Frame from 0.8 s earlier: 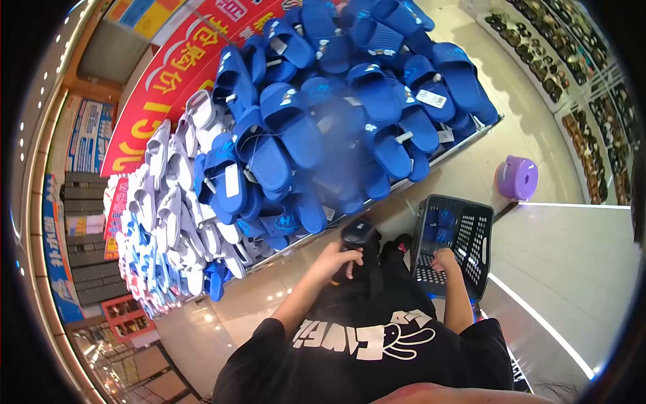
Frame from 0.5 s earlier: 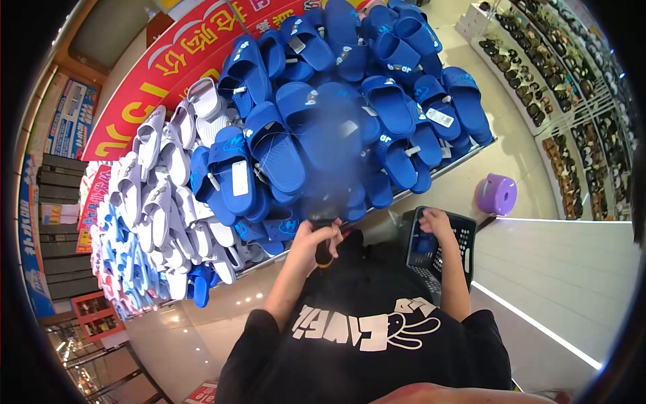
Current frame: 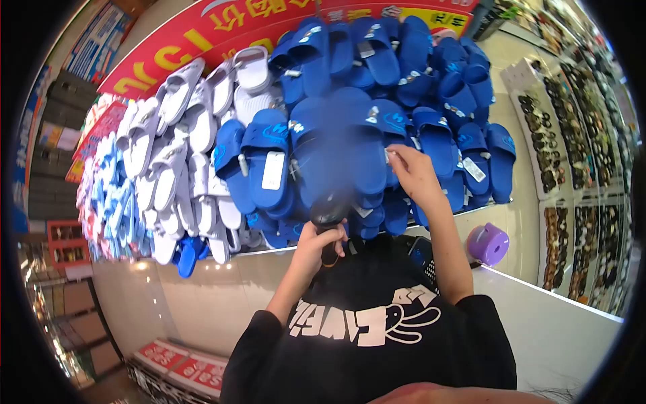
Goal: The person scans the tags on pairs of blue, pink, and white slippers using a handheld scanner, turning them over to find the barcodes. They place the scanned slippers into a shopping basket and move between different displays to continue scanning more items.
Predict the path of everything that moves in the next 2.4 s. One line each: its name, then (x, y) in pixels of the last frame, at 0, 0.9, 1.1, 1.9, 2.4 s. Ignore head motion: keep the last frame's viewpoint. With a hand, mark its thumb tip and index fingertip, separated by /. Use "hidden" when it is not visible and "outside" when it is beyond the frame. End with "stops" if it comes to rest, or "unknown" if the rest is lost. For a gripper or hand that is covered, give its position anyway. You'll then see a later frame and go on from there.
black handheld barcode scanner: (327, 213) (315, 215) (299, 224) (289, 293) (304, 285)
pair of blue slippers: (350, 143) (341, 142) (351, 134) (444, 137) (462, 179)
left hand: (341, 231)/(345, 221) (333, 232)/(334, 219) (318, 243)/(321, 225) (286, 346)/(313, 297) (293, 333)/(329, 279)
right hand: (391, 157)/(391, 151) (334, 136)/(350, 137) (350, 129)/(362, 133) (466, 181)/(435, 190) (474, 214)/(447, 211)

